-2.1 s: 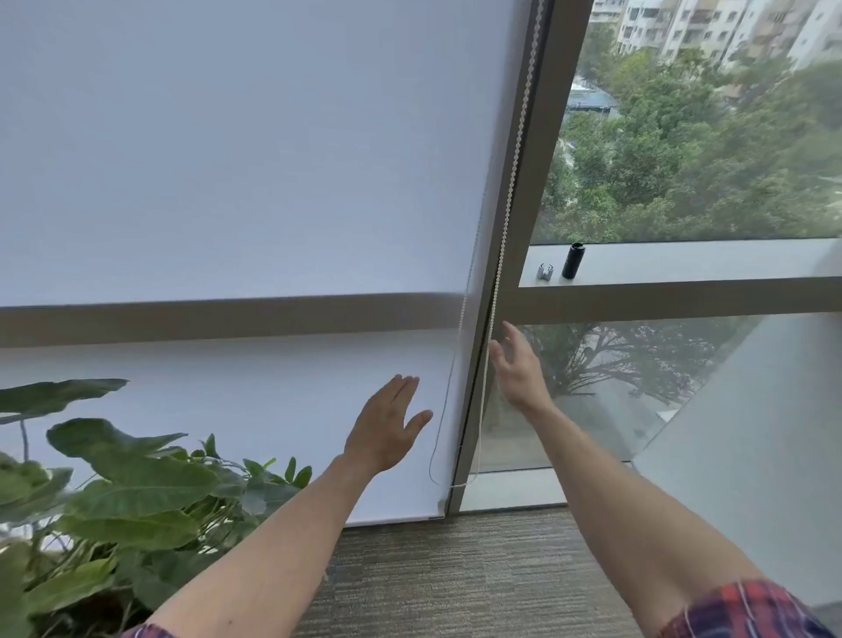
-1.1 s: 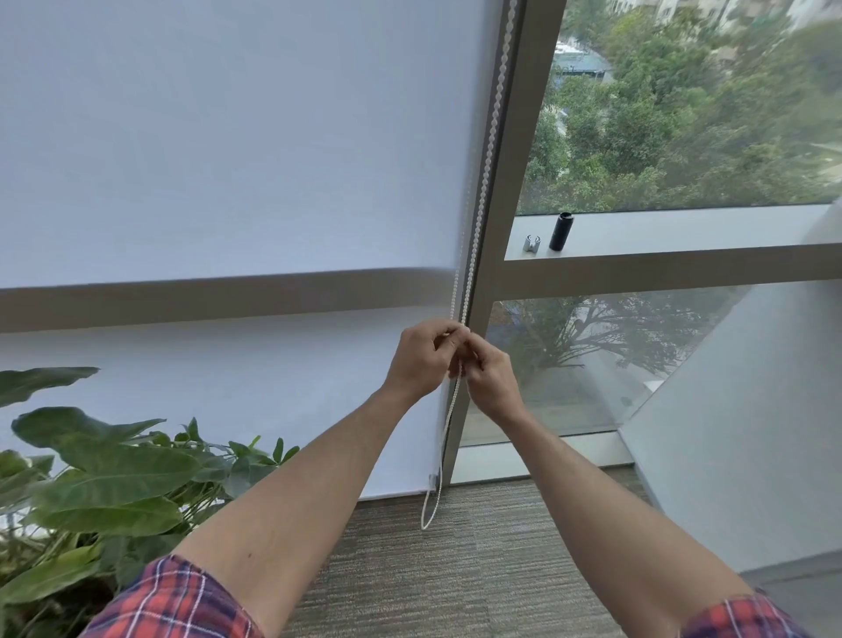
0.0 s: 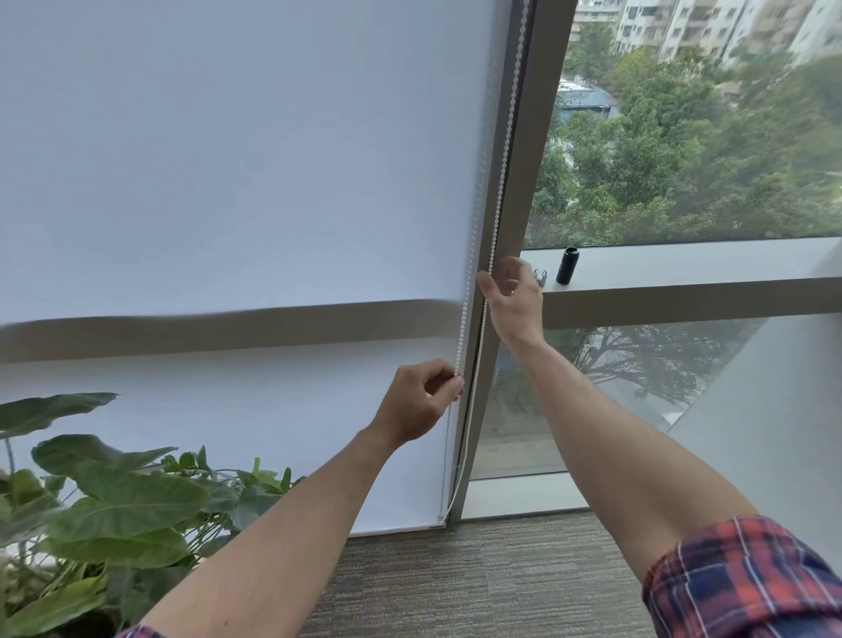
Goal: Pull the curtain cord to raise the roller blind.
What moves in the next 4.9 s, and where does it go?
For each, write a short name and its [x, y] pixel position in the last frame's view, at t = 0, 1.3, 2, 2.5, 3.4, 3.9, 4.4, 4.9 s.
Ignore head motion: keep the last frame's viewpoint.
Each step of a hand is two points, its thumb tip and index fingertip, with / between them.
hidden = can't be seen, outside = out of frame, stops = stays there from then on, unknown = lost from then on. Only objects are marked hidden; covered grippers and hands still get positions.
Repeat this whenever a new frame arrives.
white beaded cord loop: [463, 322] [489, 325] [480, 316] [474, 347] [493, 354] [500, 381] [505, 348] [500, 382]
white roller blind: [239, 250] [255, 270] [227, 282] [200, 284] [186, 308] [208, 301] [213, 297] [190, 306]
left hand: [456, 381]/[456, 392] [477, 335]/[487, 337] [481, 341]/[498, 344] [470, 370]/[491, 393] [481, 465]/[488, 503] [470, 419]/[498, 406] [502, 370]/[528, 402] [498, 407]/[514, 441]
right hand: [481, 272]/[496, 264] [479, 370]/[470, 387] [462, 424]/[453, 445] [434, 463]/[425, 459] [484, 373]/[464, 401] [484, 427]/[471, 460] [478, 463]/[470, 496] [502, 419]/[472, 421]

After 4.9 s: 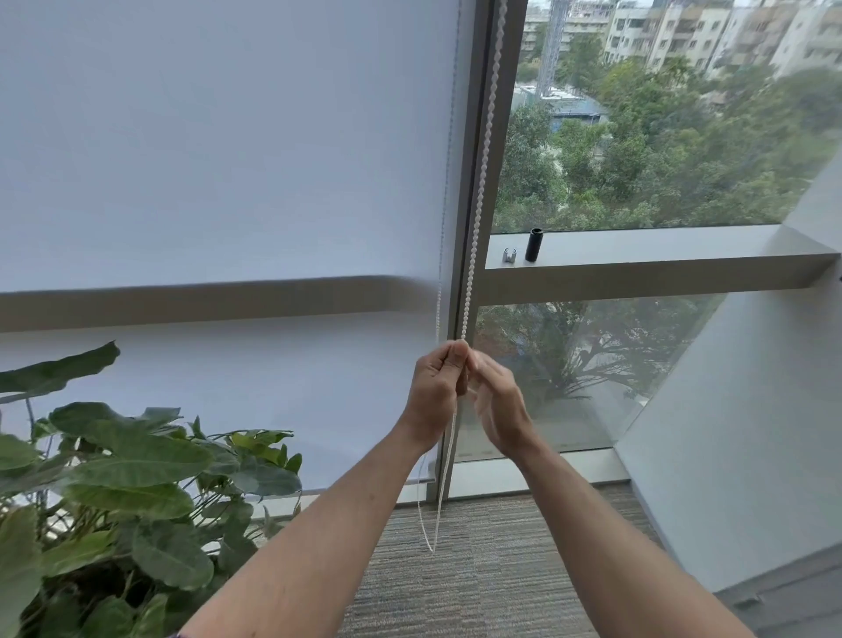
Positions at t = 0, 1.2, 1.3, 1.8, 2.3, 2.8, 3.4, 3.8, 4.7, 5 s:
white beaded cord loop: [464, 322] [460, 301] [459, 295] [469, 239] [445, 296] [467, 267] [459, 302] [465, 284] [464, 289] [462, 297]
white roller blind: [226, 237] [240, 225] [237, 222] [238, 214] [236, 214] [239, 217] [241, 214] [245, 206] stops
left hand: [463, 342]/[475, 369] [436, 340]/[460, 348] [437, 304]/[462, 309] [463, 252]/[491, 261] [444, 312]/[457, 335] [460, 368]/[468, 388] [439, 288]/[470, 290] [465, 298]/[481, 326] [464, 392]/[472, 415] [443, 366]/[469, 374]
right hand: [468, 356]/[445, 362] [451, 324]/[444, 348] [448, 322]/[442, 349] [456, 319]/[446, 349] [440, 372]/[426, 371] [463, 280]/[442, 304] [448, 364]/[435, 390] [447, 383]/[438, 413] [463, 306]/[455, 330] [460, 337]/[456, 357]

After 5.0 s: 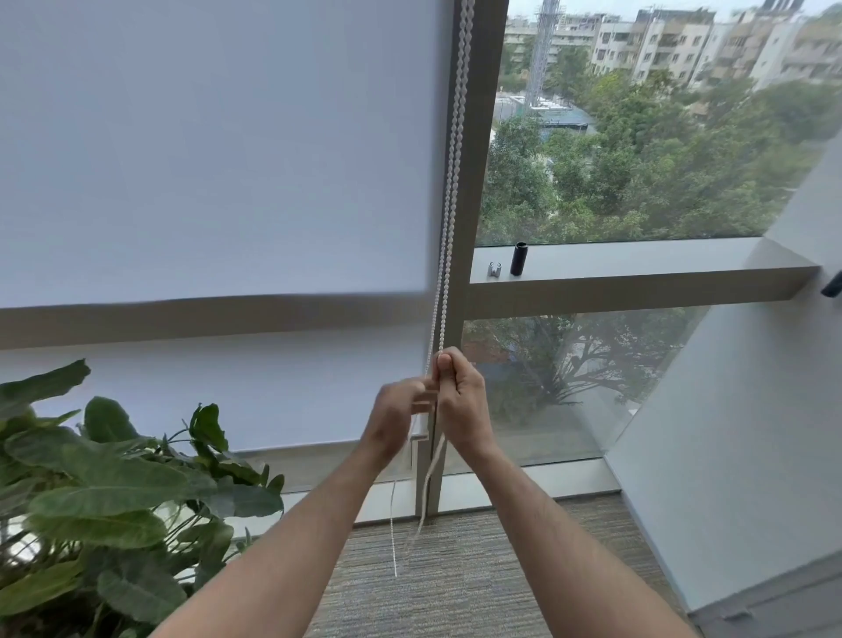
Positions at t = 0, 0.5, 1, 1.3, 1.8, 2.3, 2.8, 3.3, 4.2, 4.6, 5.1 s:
white beaded cord loop: [443, 316] [438, 256] [444, 299] [441, 322] [447, 256] [444, 294] [445, 279] [442, 322] [451, 296] [454, 271] [451, 300]
white roller blind: [218, 224] [215, 211] [210, 201] [207, 191] [199, 183] [197, 176] [195, 161] [195, 160] [198, 147] [199, 141] [210, 136]
left hand: [424, 386]/[452, 394] [437, 267]/[466, 293] [446, 330]/[460, 357] [442, 380]/[455, 409] [427, 398]/[455, 397] [431, 225]/[474, 227] [441, 295]/[455, 330] [439, 358]/[452, 389] [416, 272]/[453, 277] [452, 285]/[471, 306] [451, 344]/[467, 361]
right hand: [441, 356]/[436, 378] [431, 385]/[430, 410] [478, 247]/[434, 253] [455, 188]/[423, 207] [441, 267]/[426, 298] [437, 325]/[427, 356] [432, 376]/[408, 399] [453, 228]/[414, 238] [440, 336]/[432, 364] [437, 374]/[429, 401] [471, 292]/[432, 294]

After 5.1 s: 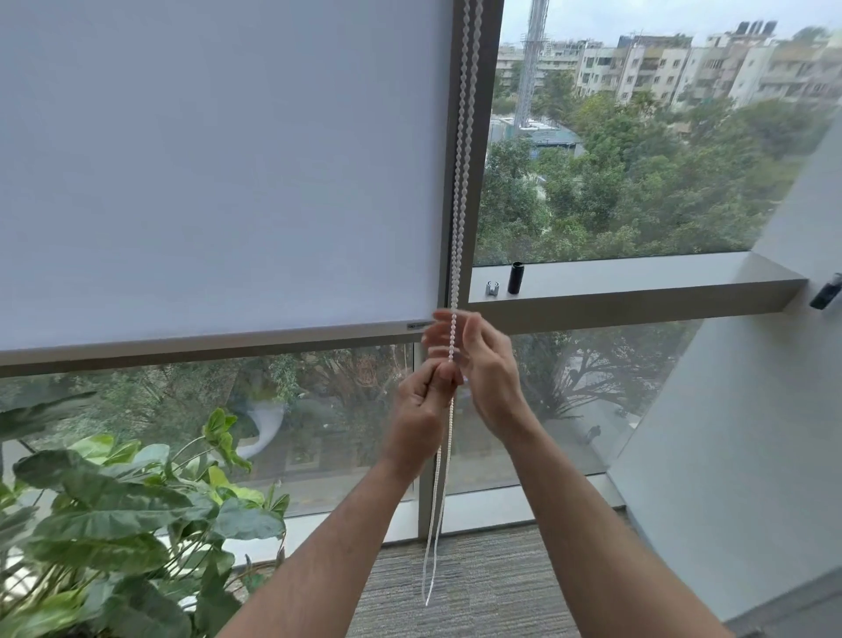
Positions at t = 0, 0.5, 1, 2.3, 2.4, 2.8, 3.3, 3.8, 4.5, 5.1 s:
white beaded cord loop: [453, 322] [447, 328] [456, 317] [454, 296] [458, 298] [467, 160] [467, 105] [463, 161] [466, 106] [476, 31]
white roller blind: [221, 174] [199, 160] [220, 146] [158, 26] [150, 7] outside outside outside outside outside
left hand: [454, 365]/[469, 382] [454, 378]/[464, 402] [425, 347]/[458, 348] [455, 334]/[475, 368] [452, 332]/[482, 358] [408, 149]/[466, 166] [466, 109]/[496, 162] [462, 242]/[480, 281] [415, 170]/[460, 216] outside
right hand: [471, 314]/[434, 317] [464, 234]/[443, 261] [449, 336]/[438, 364] [474, 145]/[444, 177] [476, 146]/[449, 179] [460, 178]/[436, 217] [446, 289]/[431, 327] [493, 78]/[444, 93] [455, 138]/[430, 176] [485, 155]/[421, 185]

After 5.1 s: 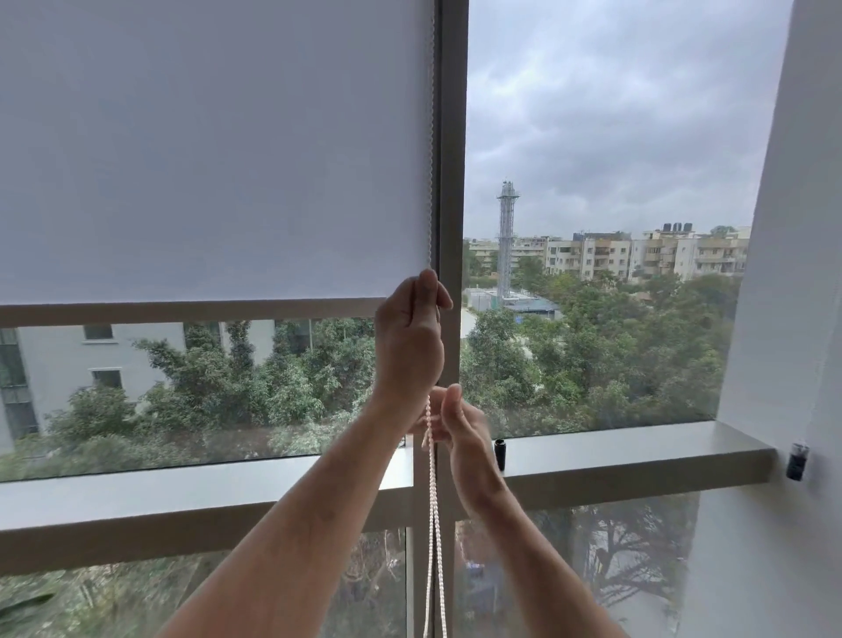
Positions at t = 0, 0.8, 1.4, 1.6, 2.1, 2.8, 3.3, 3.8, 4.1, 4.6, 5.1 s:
white beaded cord loop: [432, 322] [429, 316] [421, 266] [430, 260] [426, 204] [436, 202] [431, 197] [443, 89] [447, 108] [454, 41] [430, 116]
white roller blind: [216, 159] [176, 88] outside outside outside outside outside outside outside outside outside
left hand: [424, 273]/[449, 306] [416, 336]/[450, 379] [423, 106]/[459, 141] [419, 102]/[453, 142] [426, 221]/[458, 252] [429, 274]/[467, 330] [417, 66]/[448, 93] [436, 111]/[473, 142] [442, 178]/[472, 213] [426, 199]/[456, 241] outside
right hand: [446, 384]/[402, 401] [433, 220]/[409, 238] [410, 340]/[393, 372] [427, 321]/[391, 350] [470, 171]/[424, 199] [429, 127]/[393, 135] [424, 249]/[398, 275] [495, 179]/[420, 178] [469, 16]/[408, 59] [445, 33]/[407, 67] [418, 185]/[397, 226]

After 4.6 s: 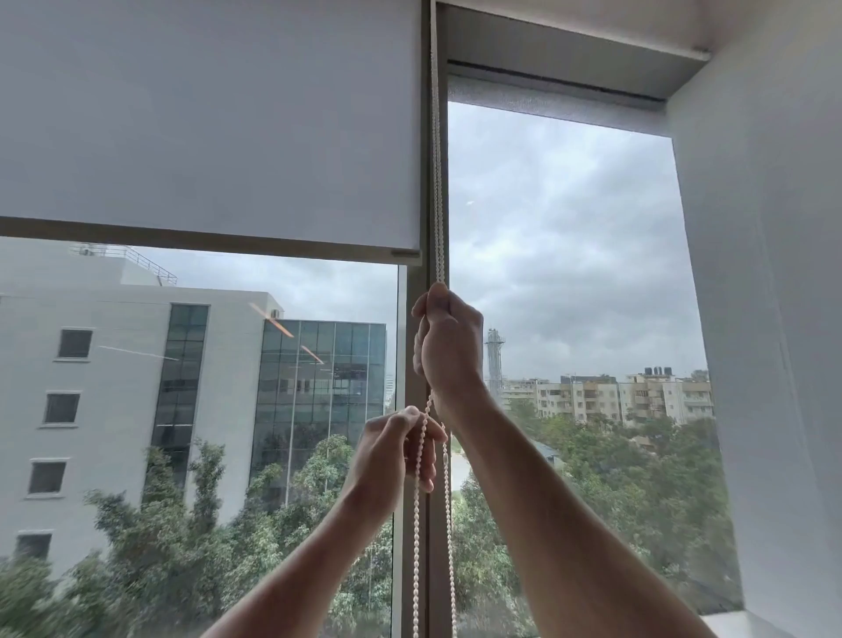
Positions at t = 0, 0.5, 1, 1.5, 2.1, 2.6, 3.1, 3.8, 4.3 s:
white beaded cord loop: [437, 303] [420, 344] [426, 285] [422, 339] [420, 293] [416, 344] [413, 274] [416, 314] [417, 279]
white roller blind: [210, 124] [203, 92] [191, 72] [180, 65] [205, 62] [193, 29] [180, 16] [175, 1] outside
left hand: [417, 404]/[442, 441] [417, 246]/[442, 266] [423, 281]/[447, 305] [419, 379]/[444, 407] [382, 350]/[418, 365] [417, 223]/[445, 245] [407, 272]/[441, 279] [422, 392]/[447, 423] [401, 228]/[421, 249]
right hand: [431, 296]/[404, 319] [411, 392]/[393, 428] [465, 368]/[406, 390] [434, 233]/[397, 254] [421, 301]/[397, 325] [415, 392]/[392, 416] [453, 317]/[406, 337] [419, 282]/[396, 270] [414, 305]/[392, 326]

